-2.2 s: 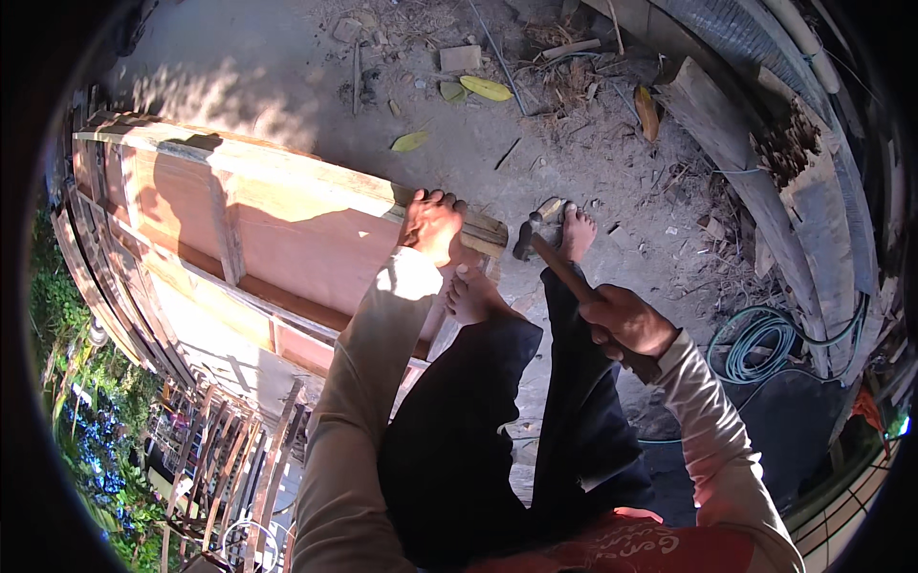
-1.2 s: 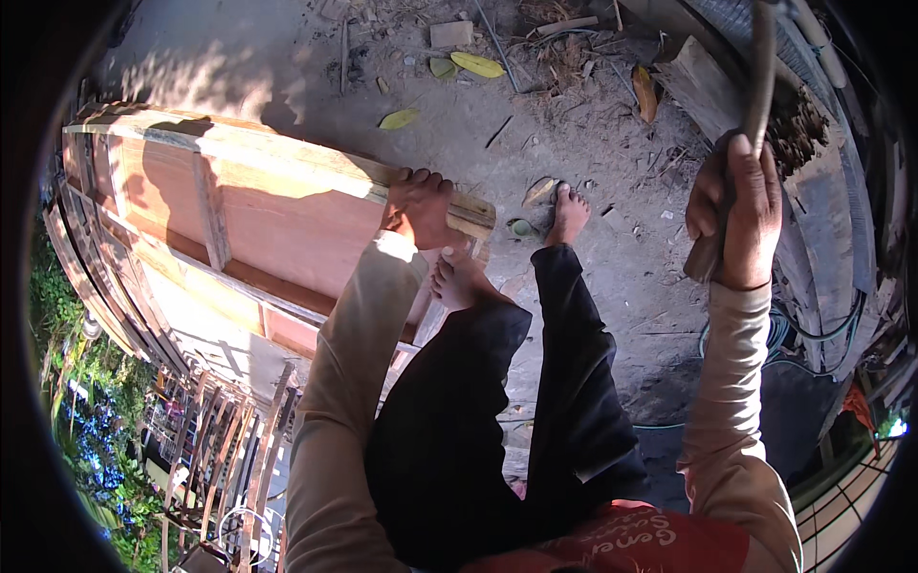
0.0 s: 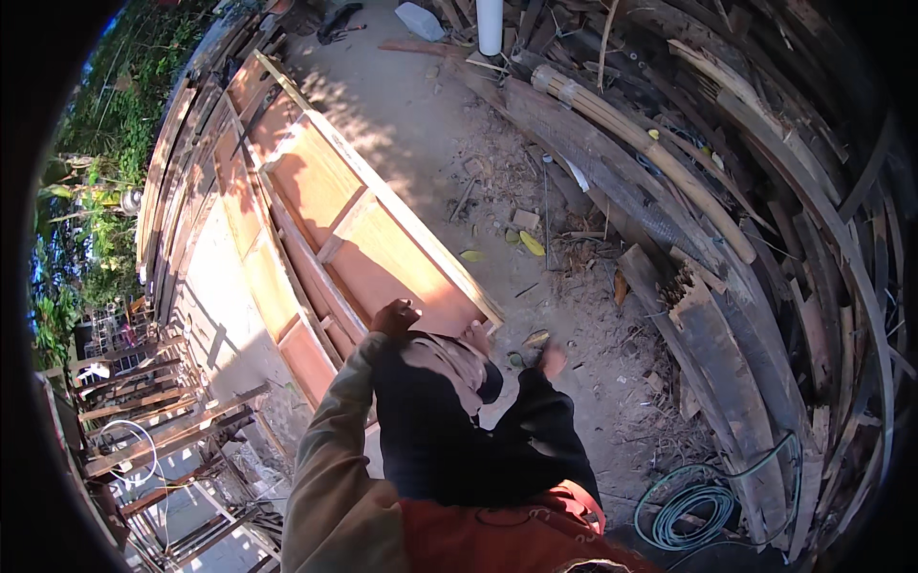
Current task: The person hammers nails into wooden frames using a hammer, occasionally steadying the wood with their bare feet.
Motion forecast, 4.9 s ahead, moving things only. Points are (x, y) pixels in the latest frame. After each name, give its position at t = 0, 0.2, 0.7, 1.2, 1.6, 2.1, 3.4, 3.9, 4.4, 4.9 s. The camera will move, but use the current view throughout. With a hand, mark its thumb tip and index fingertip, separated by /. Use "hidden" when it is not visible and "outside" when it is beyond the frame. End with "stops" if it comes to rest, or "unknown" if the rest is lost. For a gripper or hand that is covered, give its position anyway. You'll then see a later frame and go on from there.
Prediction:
wooden-handled hammer: (621, 309) (630, 312) (654, 321) (586, 179) (502, 84) (433, 23) (299, 49) (300, 44) (304, 43) (266, 79)
small bunch of steel nails: hidden hidden hidden hidden (269, 115) (269, 115) (278, 116) (286, 119) (270, 116) (274, 91)
left hand: (403, 319)/(395, 307) (405, 391)/(396, 382) (447, 395)/(439, 391) (411, 310)/(411, 317) (389, 241)/(391, 239) (374, 184)/(382, 198) (287, 105)/(284, 113) (295, 107)/(297, 113) (275, 113)/(278, 115) (278, 94)/(279, 95)
right hand: (603, 482)/(605, 488) (611, 459)/(616, 463) (641, 368)/(655, 359) (572, 201)/(589, 204) (504, 126)/(517, 124) (438, 29)/(447, 26) (297, 52)/(302, 48) (300, 44)/(304, 40) (304, 45)/(308, 41) (274, 73)/(277, 72)

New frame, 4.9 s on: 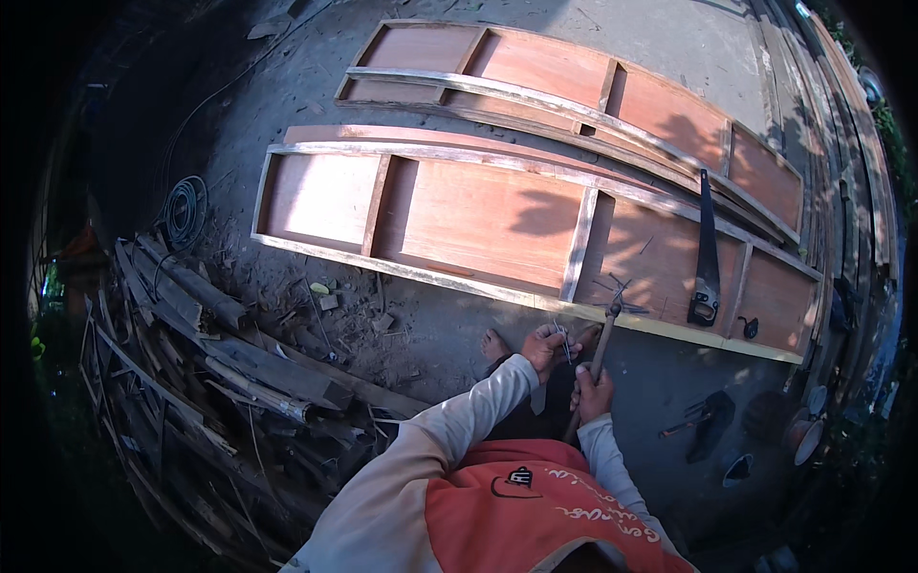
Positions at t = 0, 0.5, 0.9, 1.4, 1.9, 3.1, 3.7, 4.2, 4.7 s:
wooden-handled hammer: (598, 354) (522, 333) (506, 293) (454, 262) (402, 259) (438, 190) (406, 126) (409, 94) (425, 72)
small bunch of steel nails: (559, 338) (506, 341) (459, 290) (437, 300) (335, 322) (357, 147) (402, 145) stops
left hand: (562, 334)/(562, 333) (506, 330)/(507, 327) (458, 284)/(456, 277) (439, 306)/(444, 301) (345, 325)/(352, 329) (362, 149)/(365, 148) (406, 152)/(410, 153) stops
right hand: (576, 369)/(580, 371) (510, 353)/(514, 350) (497, 317)/(499, 316) (443, 284)/(450, 283) (401, 268)/(418, 259) (428, 206)/(435, 210) (400, 126)/(411, 128) (401, 93)/(415, 97) (410, 78)/(426, 80)

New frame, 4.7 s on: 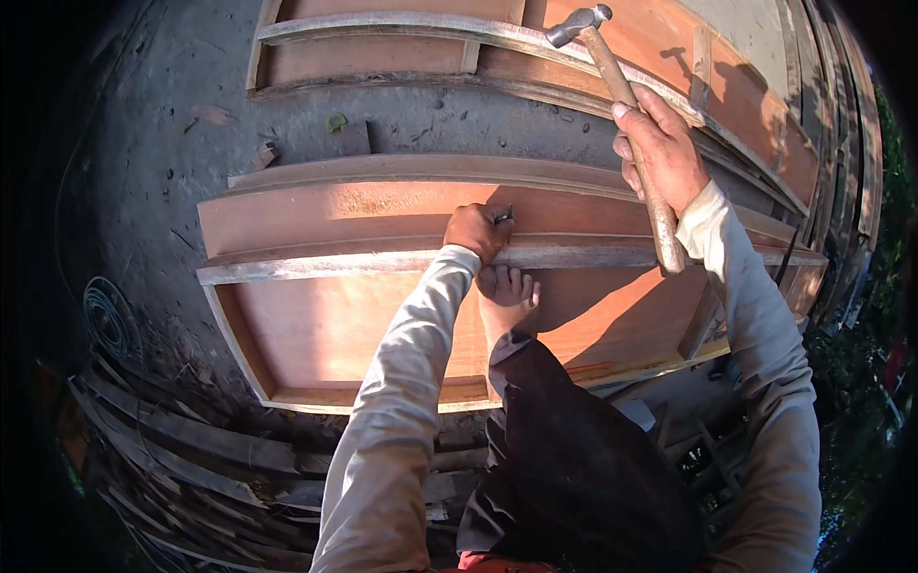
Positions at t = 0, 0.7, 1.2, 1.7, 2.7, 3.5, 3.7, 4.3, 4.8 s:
wooden-handled hammer: (628, 112) (597, 179) (636, 102) (630, 66) (586, 160) (625, 107) (571, 170) (651, 77) (568, 244)
small bunch of steel nails: (503, 216) (413, 251) (458, 402) (460, 411) (474, 424) (471, 434) (464, 435) (473, 431) (469, 429)
left hand: (511, 224)/(506, 222) (435, 251)/(426, 233) (467, 405)/(474, 395) (465, 415)/(471, 410) (480, 429)/(481, 423) (478, 433)/(478, 427) (472, 435)/(472, 432) (482, 432)/(481, 428) (477, 429)/(476, 426)
right hand: (605, 127)/(601, 110) (590, 175)/(589, 157) (623, 96)/(615, 91) (600, 82)/(590, 85) (582, 132)/(588, 134) (580, 136)/(587, 147) (567, 130)/(583, 149) (601, 101)/(605, 121) (583, 155)/(594, 171)

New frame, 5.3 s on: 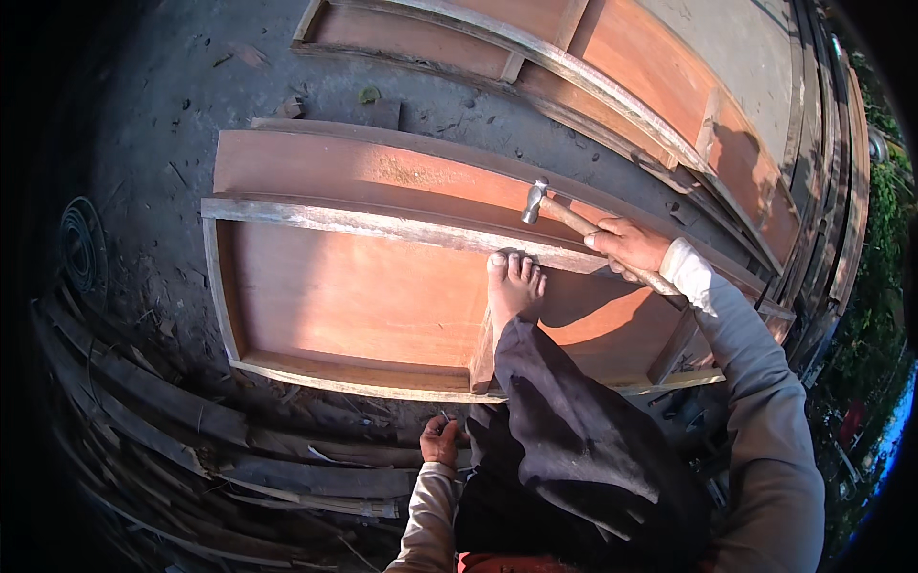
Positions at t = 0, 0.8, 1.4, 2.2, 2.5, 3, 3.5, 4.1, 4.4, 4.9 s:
wooden-handled hammer: (588, 232) (528, 409) (500, 471) (419, 454) (418, 440) (411, 440) (431, 443) (448, 435) (421, 464) (431, 435)
small bunch of steel nails: (446, 420) (450, 388) (432, 395) (456, 364) (472, 349) (469, 363) (468, 356) (473, 344) (470, 357) (467, 354)
left hand: (455, 421)/(453, 419) (455, 384)/(455, 379) (435, 394)/(430, 389) (457, 372)/(458, 359) (459, 357)/(458, 345) (466, 369)/(471, 358) (464, 363)/(466, 350) (463, 353)/(468, 338) (461, 367)/(464, 350) (461, 361)/(463, 349)
right hand: (587, 236)/(591, 242) (579, 471)/(576, 472) (506, 467)/(496, 467) (426, 456)/(419, 447) (422, 445)/(413, 436) (417, 445)/(410, 434) (431, 453)/(424, 444) (441, 447)/(431, 441) (431, 462)/(423, 459) (431, 445)/(421, 438)

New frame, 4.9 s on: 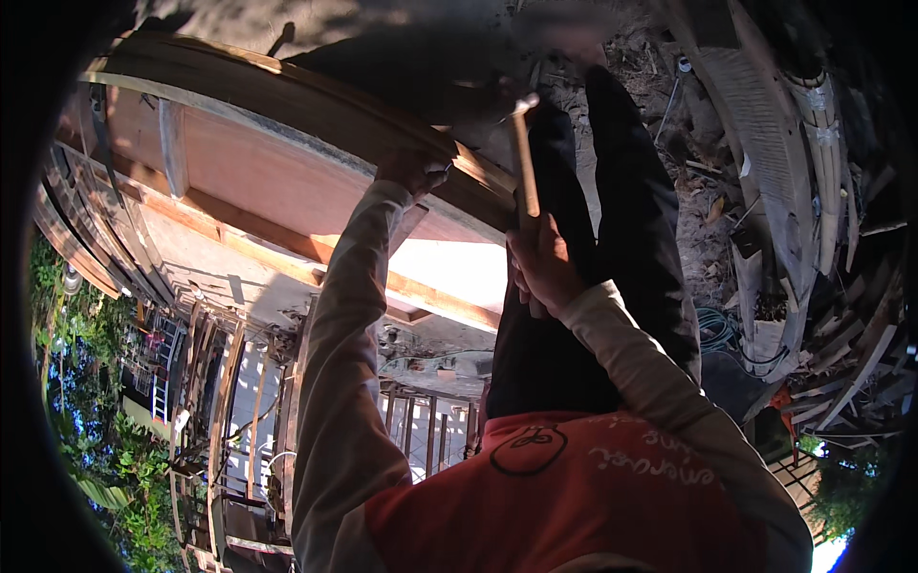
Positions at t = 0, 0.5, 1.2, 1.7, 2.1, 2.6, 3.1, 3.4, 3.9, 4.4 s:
wooden-handled hammer: (525, 186) (541, 199) (526, 197) (555, 170) (491, 207) (573, 161) (607, 135) (516, 209) (525, 196) (472, 248)
steel nail: (449, 163) (418, 189) stops
left hand: (446, 175)/(442, 166) (361, 203)/(357, 205) (396, 177)/(400, 187) (398, 182)/(401, 190) (393, 183)/(397, 192) (403, 180)/(408, 191) (397, 180)/(403, 190) (399, 186)/(403, 195) (396, 185)/(402, 193) (393, 177)/(398, 188)
right hand: (510, 238)/(520, 235) (519, 248)/(527, 239) (522, 219)/(536, 222) (551, 196)/(562, 201) (505, 253)/(514, 241) (580, 194)/(592, 200) (608, 162)/(614, 171) (536, 209)/(544, 220) (554, 217)/(564, 203) (485, 267)/(501, 263)

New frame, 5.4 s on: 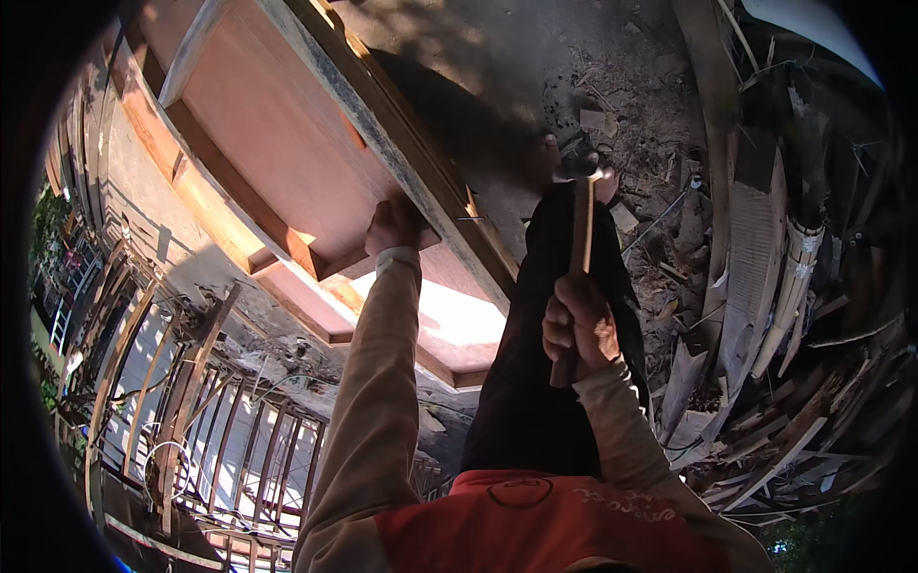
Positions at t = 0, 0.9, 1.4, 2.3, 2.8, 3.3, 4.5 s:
wooden-handled hammer: (579, 258) (586, 299) (565, 305) (769, 271) (785, 273) (737, 275) (717, 239)
right hand: (588, 274)/(589, 287) (579, 297)/(552, 311) (554, 290)/(536, 295) (723, 263)/(713, 263) (738, 260)/(718, 270) (646, 252)/(638, 271) (670, 260)/(660, 274)

